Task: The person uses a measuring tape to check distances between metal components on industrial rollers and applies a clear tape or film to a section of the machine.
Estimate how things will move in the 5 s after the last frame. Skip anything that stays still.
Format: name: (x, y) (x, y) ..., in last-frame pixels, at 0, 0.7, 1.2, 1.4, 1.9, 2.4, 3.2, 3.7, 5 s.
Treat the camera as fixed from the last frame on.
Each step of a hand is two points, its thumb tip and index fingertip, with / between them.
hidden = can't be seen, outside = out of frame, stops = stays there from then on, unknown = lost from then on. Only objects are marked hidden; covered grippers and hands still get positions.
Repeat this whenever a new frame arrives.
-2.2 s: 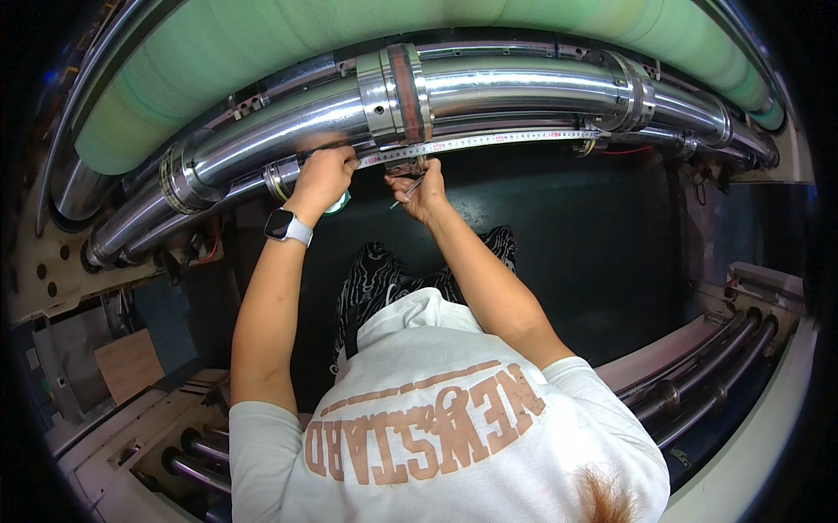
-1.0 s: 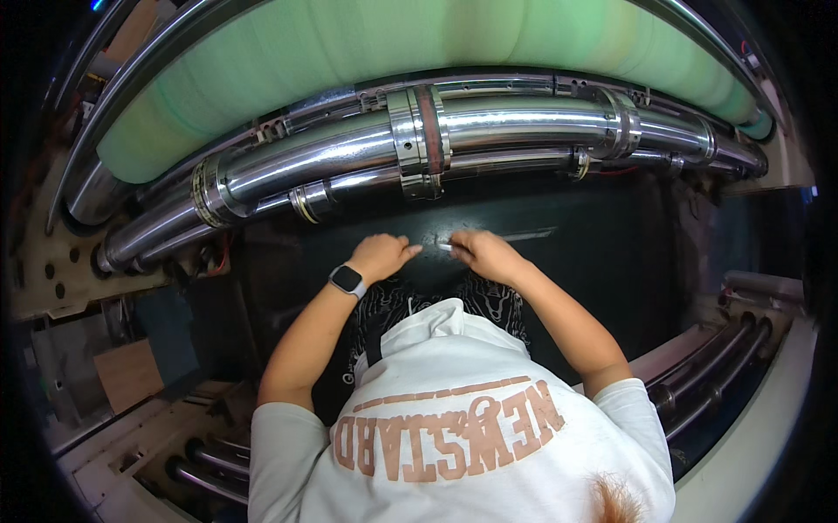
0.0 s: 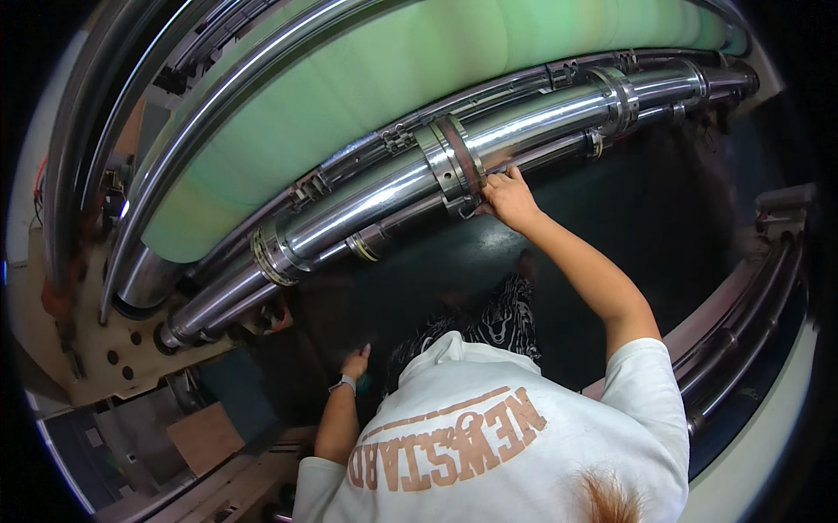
teal tape measure: (363, 379) (368, 376) (359, 386) (356, 389) (408, 322) (431, 317) (457, 243) (464, 218) (464, 216)
silver hex key: (470, 212) (445, 229) (428, 229) (432, 227) (444, 226) (420, 258) (618, 142) (610, 142) (612, 178)
left hand: (369, 343)/(361, 351) (383, 338)/(374, 343) (361, 378)/(353, 385) (363, 359)/(359, 365) (417, 273)/(396, 262) (433, 267)/(394, 252) (475, 212)/(471, 213) (469, 199)/(463, 199) (469, 197)/(460, 196)
right hand: (481, 210)/(489, 194) (447, 231)/(419, 241) (426, 224)/(416, 223) (432, 216)/(417, 220) (430, 227)/(417, 236) (424, 273)/(416, 276) (607, 146)/(606, 149) (604, 139)/(607, 146) (607, 178)/(604, 190)

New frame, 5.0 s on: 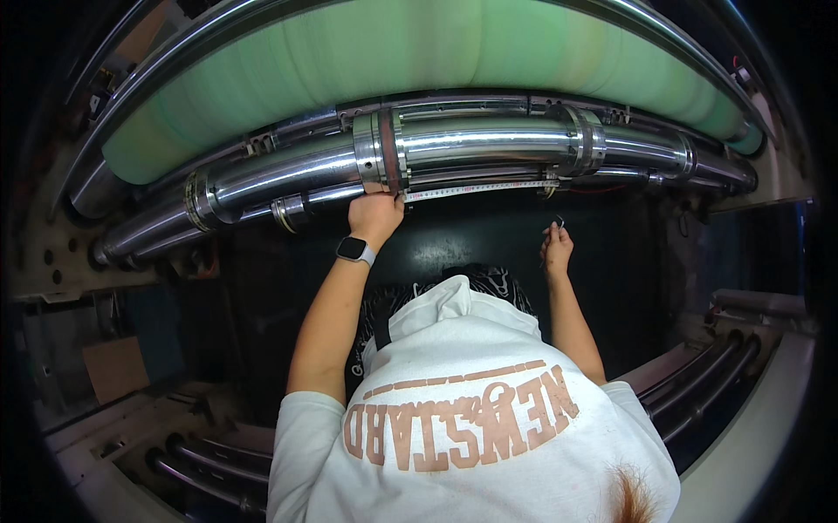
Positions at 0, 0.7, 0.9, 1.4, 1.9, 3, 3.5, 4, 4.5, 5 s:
teal tape measure: (390, 216) (398, 231) hidden hidden hidden (327, 191) (334, 190) (332, 186) hidden hidden
silver hex key: (559, 224) (534, 223) (471, 176) (387, 117) hidden (379, 195) (385, 199) (406, 170) (393, 139) (384, 130)
left hand: (401, 199)/(393, 195) (419, 219)/(402, 213) (417, 262)/(398, 243) (374, 179)/(352, 114) (372, 185)/(358, 119) (377, 182)/(364, 129) (379, 181)/(367, 125) (380, 179)/(366, 128) (378, 184)/(366, 115) (379, 192)/(365, 126)
right hand: (553, 222)/(547, 232) (529, 227)/(523, 238) (475, 180)/(472, 182) (382, 115)/(399, 114) (399, 125)/(404, 121) (384, 188)/(381, 214) (384, 189)/(388, 219) (413, 177)/(433, 167) (401, 130)/(414, 121) (382, 125)/(385, 113)

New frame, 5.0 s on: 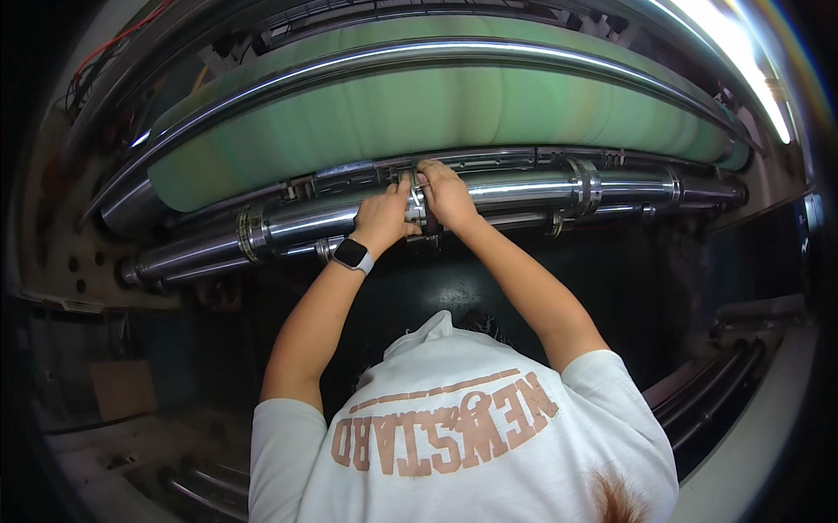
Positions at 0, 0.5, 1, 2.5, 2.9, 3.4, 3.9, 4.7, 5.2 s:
teal tape measure: hidden hidden hidden (313, 330) (300, 346) (308, 384) (237, 344) (248, 321) (241, 330)
silver hex key: (422, 179) (424, 176) (452, 183) (421, 235) (425, 230) (390, 295) (351, 261) (347, 248) (354, 247)
left hand: (417, 232)/(405, 175) (418, 230)/(406, 174) (402, 236)/(384, 180) (342, 301)/(329, 274) (325, 318)/(315, 301) (335, 358)/(327, 348) (268, 336)/(265, 319) (279, 320)/(279, 305) (272, 330)/(267, 316)
right hand: (421, 175)/(422, 165) (422, 175)/(422, 165) (464, 189)/(467, 185) (420, 245)/(417, 260) (423, 238)/(415, 256) (396, 303)/(399, 304) (351, 265)/(344, 270) (345, 248)/(341, 250) (352, 252)/(349, 257)

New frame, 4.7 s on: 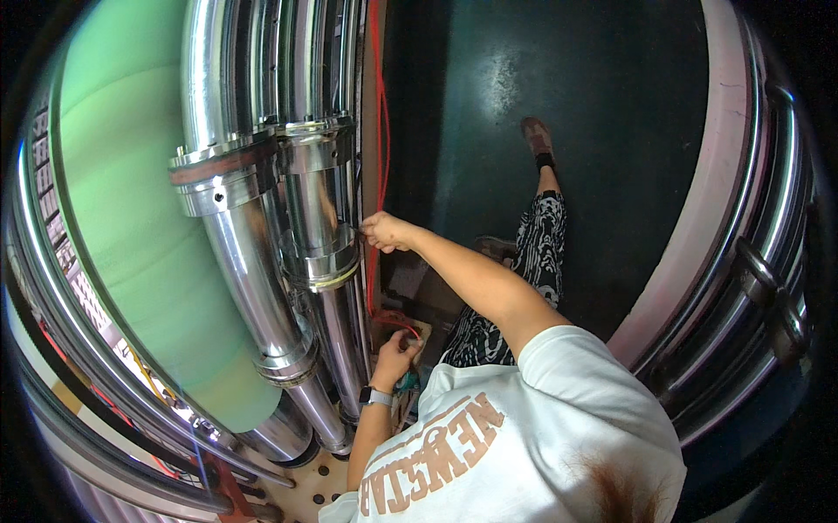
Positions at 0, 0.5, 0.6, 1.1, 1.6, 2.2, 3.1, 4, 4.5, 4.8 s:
teal tape measure: (407, 379) (419, 383) (426, 386) (428, 386) (430, 375) (435, 386) (444, 376) (425, 357) (383, 374) (371, 359)
silver hex key: (360, 229) (361, 220) (361, 226) (362, 224) (365, 229) (379, 259) (418, 287) (433, 321) (423, 176) (415, 94)
small steel collar with yellow ring: (327, 264) (327, 264) (327, 264) (327, 264) (327, 264) (335, 264) (338, 287) (325, 327) stops
left hand: (420, 343)/(407, 331) (432, 349)/(420, 342) (435, 354)/(423, 345) (437, 352)/(423, 343) (443, 341)/(431, 332) (444, 349)/(432, 345) (438, 341)/(433, 334) (400, 323)/(352, 302) (369, 351)/(372, 349) (349, 341)/(350, 338)
right hand: (360, 231)/(361, 237) (367, 224)/(373, 229) (366, 226)/(371, 234) (368, 225)/(377, 233) (363, 227)/(373, 236) (359, 233)/(346, 221) (374, 249)/(376, 257) (398, 345)/(396, 339) (326, 89)/(331, 89) (331, 78)/(339, 78)

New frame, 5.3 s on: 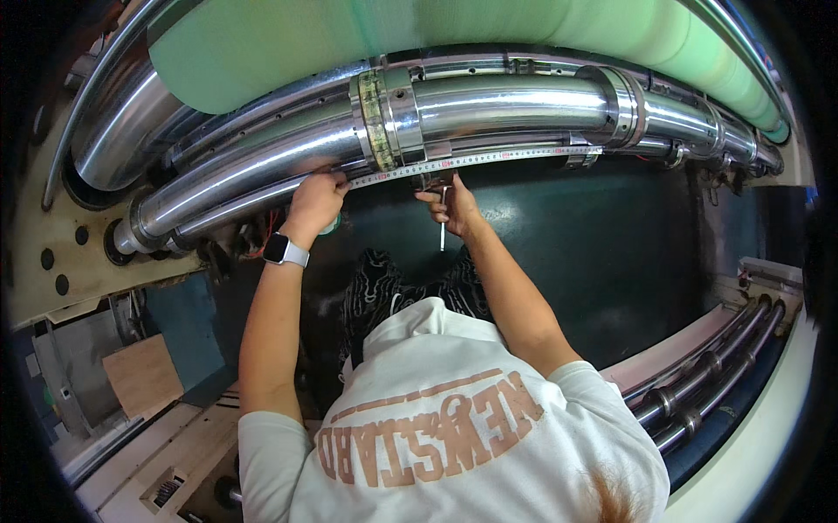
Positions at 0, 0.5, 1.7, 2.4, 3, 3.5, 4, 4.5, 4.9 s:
silver hex key: (443, 228) (423, 223) (397, 231) stops
small steel collar with yellow ring: (436, 171) (435, 169) (395, 181) stops
right hand: (456, 173)/(428, 186) (444, 171)/(419, 178) (420, 174)/(386, 189) (415, 177)/(385, 192) (413, 177)/(382, 193) (412, 178)/(385, 193) (413, 176)/(384, 185) (414, 177)/(385, 189) (418, 174)/(388, 190)

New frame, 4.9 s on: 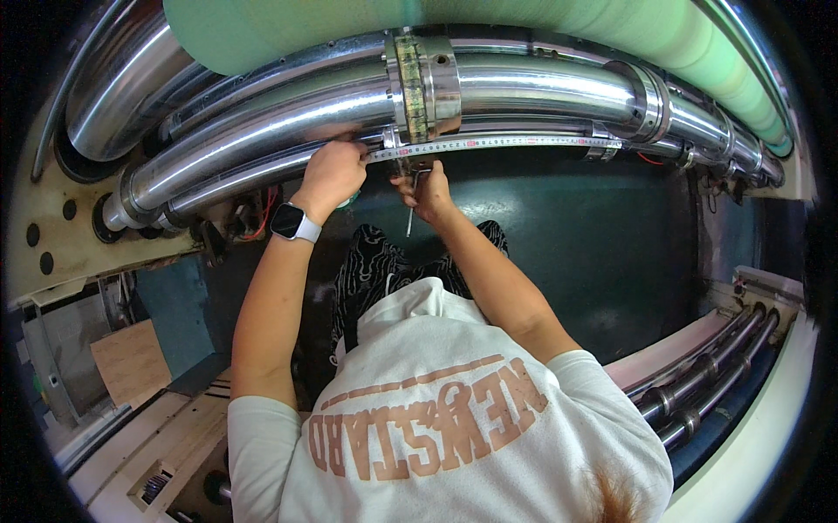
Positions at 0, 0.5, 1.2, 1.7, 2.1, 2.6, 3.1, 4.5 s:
teal tape measure: (348, 197) (372, 245) (301, 338) (288, 319) (241, 311) (256, 301) (259, 288) (331, 288)
silver hex key: (411, 216) (449, 250) (432, 174) (437, 167) (427, 171) (420, 181) (419, 179) (442, 113)
left hand: (364, 160)/(361, 160) (399, 221)/(375, 216) (309, 305)/(294, 310) (306, 277)/(295, 281) (267, 278)/(254, 283) (292, 271)/(278, 270) (291, 262)/(278, 263) (347, 245)/(341, 248)
right hand: (434, 156)/(402, 171) (456, 254)/(462, 259) (444, 178)/(451, 176) (444, 180)/(448, 179) (439, 179)/(443, 180) (421, 181)/(438, 189) (421, 189)/(435, 194) (450, 96)/(443, 122)

